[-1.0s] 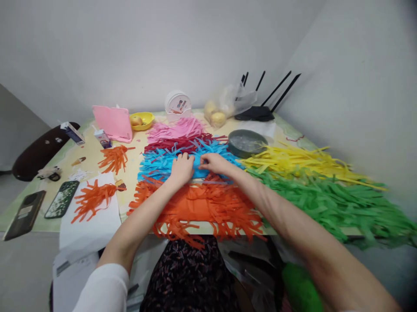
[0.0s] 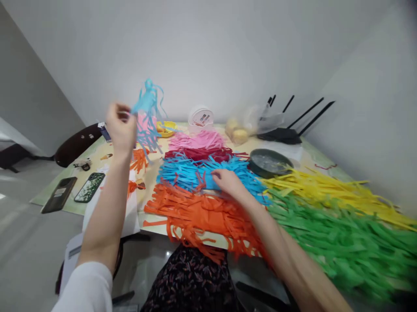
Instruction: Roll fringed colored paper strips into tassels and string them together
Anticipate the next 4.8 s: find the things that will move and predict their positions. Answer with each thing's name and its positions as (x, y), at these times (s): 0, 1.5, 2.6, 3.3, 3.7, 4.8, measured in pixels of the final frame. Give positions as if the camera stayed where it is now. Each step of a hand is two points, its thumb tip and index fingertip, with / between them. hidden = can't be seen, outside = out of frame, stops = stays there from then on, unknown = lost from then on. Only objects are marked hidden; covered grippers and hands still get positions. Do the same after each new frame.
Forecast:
blue fringed paper sheet: (147, 108) (208, 196) (205, 197) (206, 197) (204, 192) (210, 196)
left hand: (135, 117)/(133, 115) (194, 203)/(203, 193) (192, 192)/(196, 191) (195, 198)/(196, 190) (195, 196)/(198, 178) (195, 197)/(198, 200)
right hand: (210, 174)/(207, 172) (245, 196)/(224, 206) (221, 197)/(218, 194) (224, 197)/(223, 198) (224, 195)/(221, 197) (230, 200)/(224, 204)

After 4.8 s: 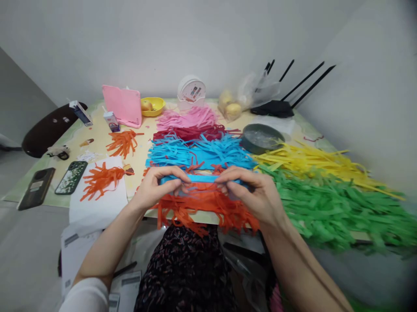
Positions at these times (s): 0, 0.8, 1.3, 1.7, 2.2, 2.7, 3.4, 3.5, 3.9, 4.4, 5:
blue fringed paper sheet: (201, 179) (202, 182) (196, 188) (201, 188) (192, 186) (201, 173) (189, 168) (188, 170) (191, 178) (188, 187) (186, 204)
left hand: (184, 182)/(188, 184) (188, 182)/(195, 181) (184, 193)/(188, 198) (187, 185)/(191, 185) (188, 183)/(193, 183) (184, 161)/(188, 162) (177, 154)/(178, 153) (180, 156)/(182, 155) (193, 168)/(192, 168) (191, 182)/(191, 184) (191, 189)/(190, 189)
right hand: (223, 181)/(216, 186) (215, 181)/(209, 180) (220, 191)/(207, 197) (208, 192)/(196, 181) (193, 191)/(188, 192) (213, 159)/(208, 153) unknown

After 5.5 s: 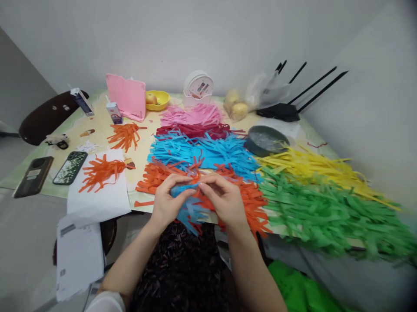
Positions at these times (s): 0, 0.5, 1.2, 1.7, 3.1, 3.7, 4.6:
blue fringed paper sheet: (189, 204) (182, 198) (119, 136) (123, 134) stops
blue fringed paper sheet: hidden hidden hidden (204, 152) (201, 133) (165, 110) (214, 160)
left hand: (196, 188)/(191, 185) (185, 186)/(185, 187) (132, 121)/(128, 120) (164, 127)/(165, 123) (186, 123)/(188, 122) (158, 125)/(159, 123) (194, 149)/(194, 148)
right hand: (199, 183)/(198, 188) (195, 182)/(195, 188) (212, 175)/(207, 174) (216, 162)/(216, 164) (197, 153)/(198, 146) (219, 151)/(219, 135) (226, 150)/(220, 150)

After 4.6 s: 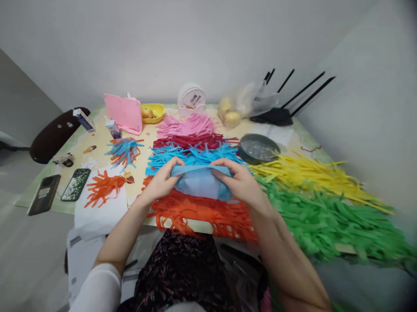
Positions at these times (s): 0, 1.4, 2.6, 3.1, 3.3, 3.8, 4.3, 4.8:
blue fringed paper sheet: (201, 180) (198, 186) (199, 189) (198, 190) (200, 193) (199, 194) stops
left hand: (184, 171)/(184, 169) (193, 185)/(184, 188) (189, 187)/(181, 192) (187, 185)/(187, 186) (181, 189)/(185, 193) (186, 193)/(186, 188) (184, 192)/(187, 191) (186, 195)/(189, 189)
right hand: (211, 172)/(207, 170) (202, 187)/(212, 193) (209, 190)/(211, 193) (213, 190)/(210, 188) (217, 195)/(215, 199) (209, 195)/(208, 189) (212, 197)/(209, 195) (209, 195)/(205, 188)

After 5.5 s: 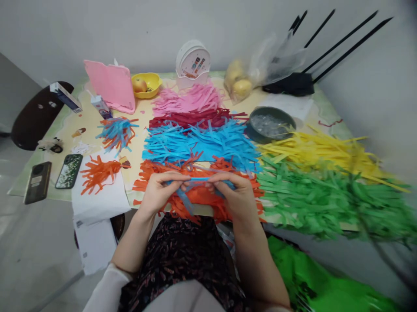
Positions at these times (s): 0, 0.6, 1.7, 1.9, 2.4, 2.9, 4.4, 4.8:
blue fringed paper sheet: (199, 180) (198, 189) (191, 164) (191, 168) (193, 178) (188, 181) (183, 219) (176, 211)
left hand: (184, 181)/(190, 180) (195, 191)/(197, 191) (187, 162)/(191, 159) (172, 156)/(175, 155) (181, 161)/(179, 161) (179, 164)/(178, 165) (187, 203)/(185, 199) (181, 201)/(180, 197)
right hand: (211, 181)/(207, 181) (210, 197)/(201, 200) (202, 162)/(197, 161) (247, 115)/(244, 116) (248, 128)/(250, 124) (260, 115)/(259, 114) (191, 199)/(192, 200) (191, 197)/(191, 200)

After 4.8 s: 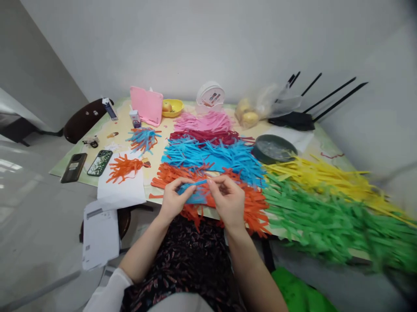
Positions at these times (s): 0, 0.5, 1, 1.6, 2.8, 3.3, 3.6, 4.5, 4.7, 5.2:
blue fringed paper sheet: (194, 192) (105, 167) (127, 169) stops
dark red fringed paper sheet: (205, 137) (205, 137) (205, 137) (205, 137) (215, 134) (165, 98) (133, 69) (201, 182) stops
left hand: (199, 186)/(197, 185) (124, 165)/(128, 161) (179, 146)/(181, 145) (207, 142)/(207, 143) (209, 126)/(209, 125) (146, 78)/(150, 83) (128, 92)/(128, 94) (187, 177)/(196, 171) (188, 176)/(195, 171) (185, 185)/(195, 178)
right hand: (208, 180)/(207, 185) (204, 184)/(200, 185) (225, 140)/(221, 138) (226, 135)/(224, 132) (206, 145)/(206, 141) (211, 135)/(213, 132) (219, 133)/(219, 131) (221, 180)/(210, 172) (223, 182)/(210, 175) (229, 182)/(210, 184)

